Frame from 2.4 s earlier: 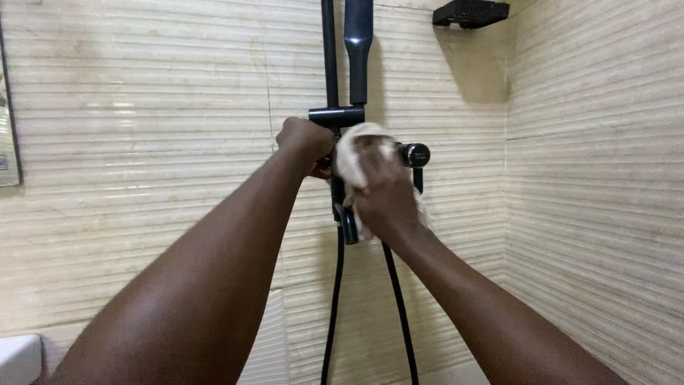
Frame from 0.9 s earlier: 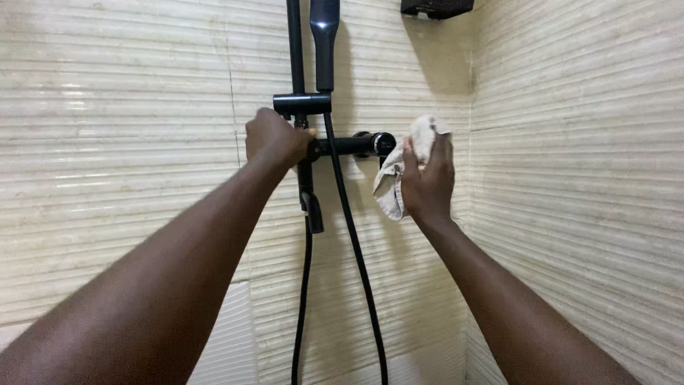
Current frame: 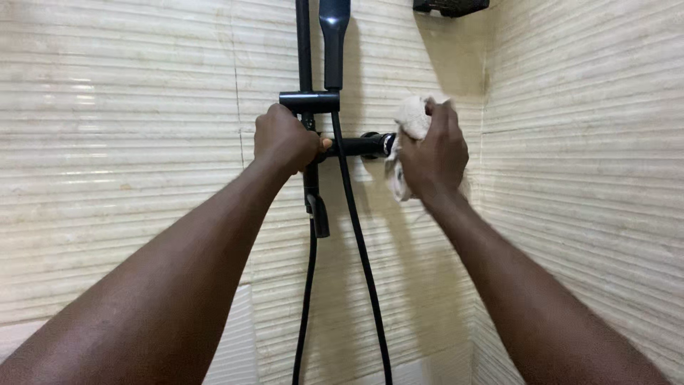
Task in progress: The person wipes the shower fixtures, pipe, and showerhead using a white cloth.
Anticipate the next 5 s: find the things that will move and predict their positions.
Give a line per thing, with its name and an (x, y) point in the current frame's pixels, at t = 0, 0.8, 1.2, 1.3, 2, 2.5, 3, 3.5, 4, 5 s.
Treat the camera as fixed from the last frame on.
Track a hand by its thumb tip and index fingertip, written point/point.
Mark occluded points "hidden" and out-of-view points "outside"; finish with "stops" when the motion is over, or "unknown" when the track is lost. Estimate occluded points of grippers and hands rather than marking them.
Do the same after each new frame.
white cloth: (410, 126) (354, 153) (374, 187) (369, 171) (358, 163) (353, 155) (357, 147) (355, 157) (359, 157) (367, 227)
left hand: (329, 143)/(299, 138) (332, 147)/(306, 142) (331, 143)/(306, 136) (329, 143)/(309, 136) (333, 142)/(306, 134) (320, 128)/(295, 120) (327, 131)/(301, 123) (329, 138)/(305, 134) (329, 138)/(311, 135) (329, 145)/(306, 142)
right hand: (404, 127)/(431, 100) (333, 196)/(346, 157) (372, 189)/(388, 171) (362, 170)/(371, 163) (344, 169)/(355, 160) (347, 178)/(359, 138) (351, 166)/(367, 124) (350, 178)/(359, 131) (352, 184)/(369, 140) (355, 176)/(371, 133)

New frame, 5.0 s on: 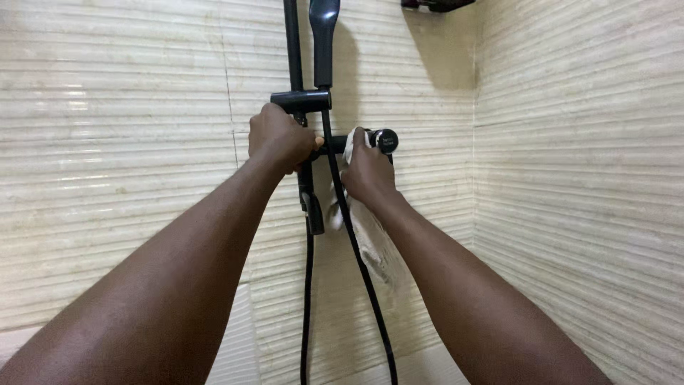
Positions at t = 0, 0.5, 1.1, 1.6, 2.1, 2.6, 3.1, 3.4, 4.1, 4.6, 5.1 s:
white cloth: (361, 219) (357, 224) (352, 251) (338, 237) (341, 239) (327, 246) (352, 238) (345, 172) (337, 203) (376, 188) (483, 185)
left hand: (321, 138)/(298, 136) (323, 139)/(303, 138) (323, 137)/(300, 132) (319, 138)/(296, 128) (321, 134)/(299, 131) (321, 132)/(297, 125) (318, 129)/(301, 128) (295, 97)/(292, 124) (297, 159)/(291, 182) (376, 160)/(358, 184) (420, 52)/(448, 93)
right hand: (348, 169)/(362, 126) (339, 171)/(334, 129) (307, 186)/(309, 171) (303, 177)/(318, 175) (310, 169)/(326, 183) (317, 174)/(319, 184) (349, 185)/(351, 198) (336, 113)/(356, 103) (342, 166)/(347, 154) (391, 122)/(368, 154) (469, 240)/(463, 263)

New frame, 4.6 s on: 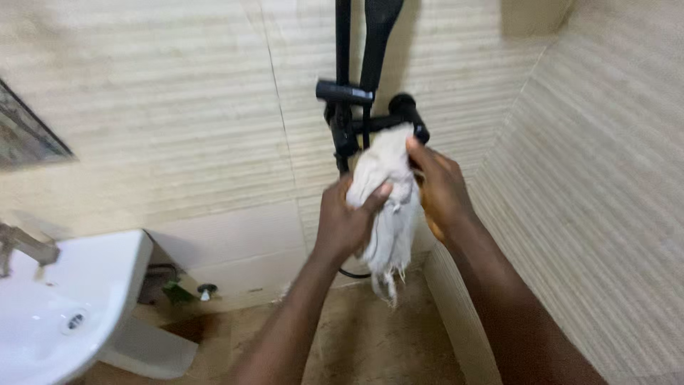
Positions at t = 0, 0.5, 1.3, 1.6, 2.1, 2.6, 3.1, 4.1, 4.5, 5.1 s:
white cloth: (389, 198) (455, 250) (441, 149) (397, 116) (403, 114) (404, 107) (429, 175) (410, 126) (409, 118) (443, 147)
left hand: (392, 189)/(378, 179) (434, 191)/(458, 188) (414, 162)/(418, 162) (351, 124)/(345, 122) (380, 147)/(374, 141) (402, 148)/(399, 112) (395, 151)/(406, 113) (361, 124)/(354, 107) (358, 131)/(354, 118) (357, 136)/(345, 126)
right hand: (419, 139)/(394, 148) (438, 260)/(435, 253) (407, 119)/(426, 122) (386, 123)/(415, 121) (391, 115)/(421, 112) (394, 104)/(414, 110) (436, 148)/(431, 155) (407, 110)/(425, 117) (403, 126)/(425, 119) (454, 128)/(453, 133)

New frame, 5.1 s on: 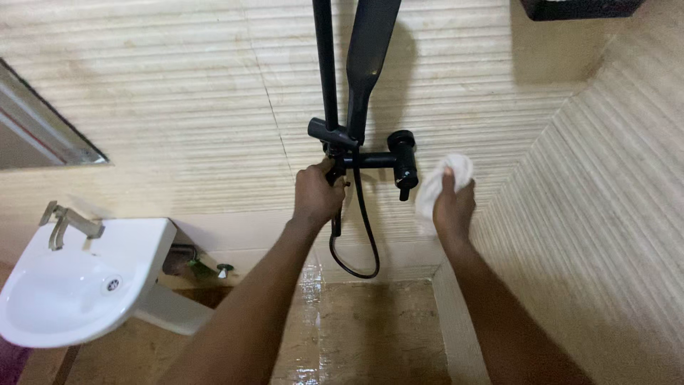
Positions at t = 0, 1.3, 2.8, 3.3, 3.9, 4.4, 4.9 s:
white cloth: (438, 187) (382, 154) (365, 203) (317, 200) (328, 187) (326, 190) (322, 184)
left hand: (342, 180)/(334, 166) (295, 151)/(304, 139) (317, 172)/(329, 186) (306, 181)/(317, 182) (326, 166)/(327, 156) (320, 162)/(323, 150) (320, 159)/(325, 151)
right hand: (450, 172)/(454, 171) (358, 166)/(384, 142) (349, 209)/(358, 190) (394, 180)/(400, 175) (400, 161)/(415, 150) stops

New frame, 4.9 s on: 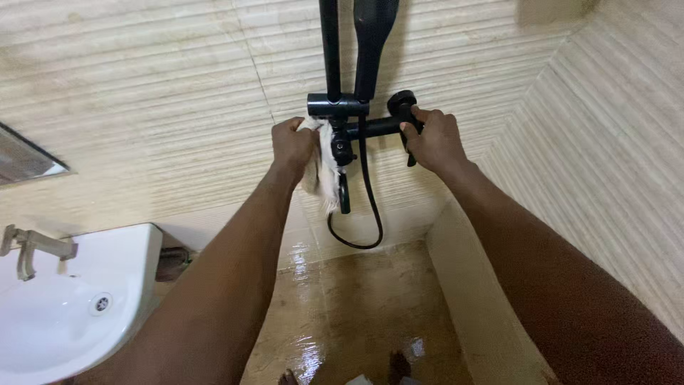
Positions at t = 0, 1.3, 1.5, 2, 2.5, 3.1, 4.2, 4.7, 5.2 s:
white cloth: (322, 160) (314, 185) (302, 197) (368, 183) (337, 112) (333, 113) outside outside outside
left hand: (316, 133)/(319, 124) (301, 159)/(302, 154) (289, 167)/(288, 174) (342, 139)/(340, 138) outside outside/(319, 9) outside outside outside
right hand: (402, 128)/(415, 113) (404, 124)/(418, 107) (406, 126)/(418, 111) (355, 184)/(383, 142) (337, 128)/(355, 92) (328, 88)/(357, 53) outside outside outside

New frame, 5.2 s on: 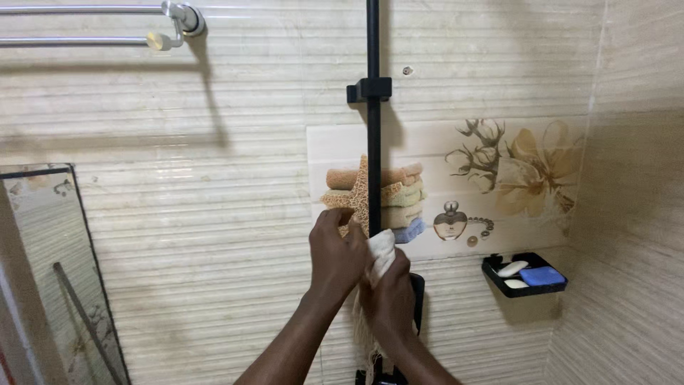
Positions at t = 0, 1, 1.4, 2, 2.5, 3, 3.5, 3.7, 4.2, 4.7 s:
white cloth: (379, 255) (373, 134) (378, 240) (384, 121) (383, 109) (433, 87) (395, 51) (382, 7) (395, 33) outside
left hand: (355, 218)/(353, 213) (363, 158)/(352, 138) (365, 140)/(359, 115) (350, 75)/(358, 108) (346, 74)/(356, 101) (378, 107)/(371, 104) (364, 95)/(364, 96) (376, 99)/(369, 99) (373, 94)/(366, 97) (381, 89)/(375, 86)
right hand: (358, 274)/(397, 244) (365, 144)/(403, 125) (371, 228)/(411, 204) (381, 108)/(391, 66) (371, 92)/(411, 84) (453, 20)/(502, 42) (370, 46)/(390, 46) outside (375, 40)/(401, 40) outside

